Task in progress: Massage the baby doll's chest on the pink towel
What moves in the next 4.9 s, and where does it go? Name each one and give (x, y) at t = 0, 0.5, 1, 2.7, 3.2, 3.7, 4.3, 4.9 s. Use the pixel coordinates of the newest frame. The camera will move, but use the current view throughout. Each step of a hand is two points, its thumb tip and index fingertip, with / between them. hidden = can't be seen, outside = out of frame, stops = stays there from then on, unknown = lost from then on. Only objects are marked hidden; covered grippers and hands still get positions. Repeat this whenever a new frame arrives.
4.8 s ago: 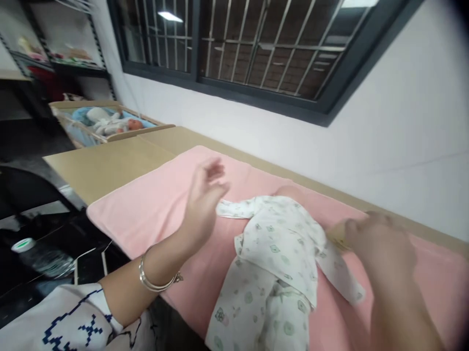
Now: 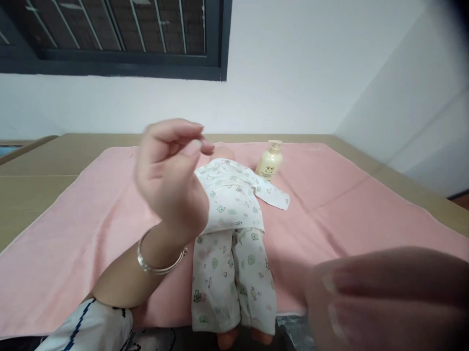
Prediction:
left hand: (197, 145)/(203, 141) (200, 155)/(208, 156) (207, 160)/(213, 161) (216, 171)/(221, 169) unknown

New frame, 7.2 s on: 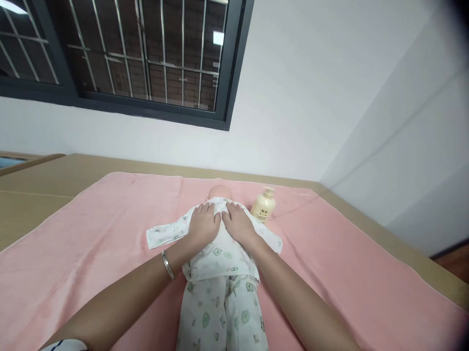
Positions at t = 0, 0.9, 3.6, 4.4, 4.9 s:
right hand: (225, 210)/(225, 202) (224, 214)/(222, 209) (219, 216)/(215, 206) (219, 217)/(215, 208) (275, 194)/(271, 181)

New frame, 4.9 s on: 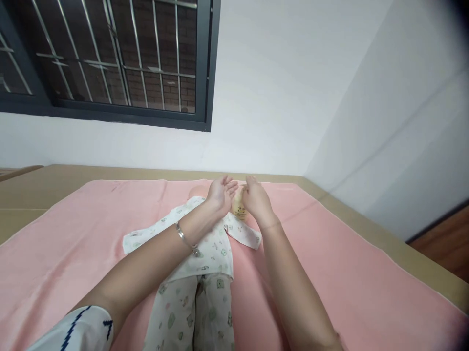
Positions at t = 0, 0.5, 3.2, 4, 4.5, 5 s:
left hand: (227, 175)/(236, 177) (218, 177)/(234, 179) (153, 173)/(167, 167) (188, 208)/(196, 203) (187, 212)/(194, 204) (187, 211)/(194, 205)
right hand: (248, 189)/(245, 176) (238, 193)/(238, 182) unknown

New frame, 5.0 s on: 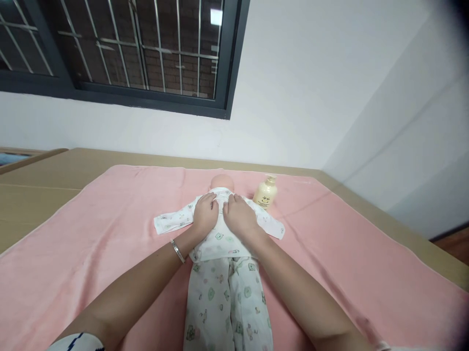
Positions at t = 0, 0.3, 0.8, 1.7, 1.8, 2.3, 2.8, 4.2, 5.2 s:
right hand: (225, 202)/(228, 195) (223, 200)/(221, 193) (225, 199)/(228, 190) (226, 202)/(227, 201) (227, 200)/(227, 198) (228, 200)/(227, 198) (228, 200)/(229, 197) (229, 200)/(227, 199) (228, 203)/(227, 205)

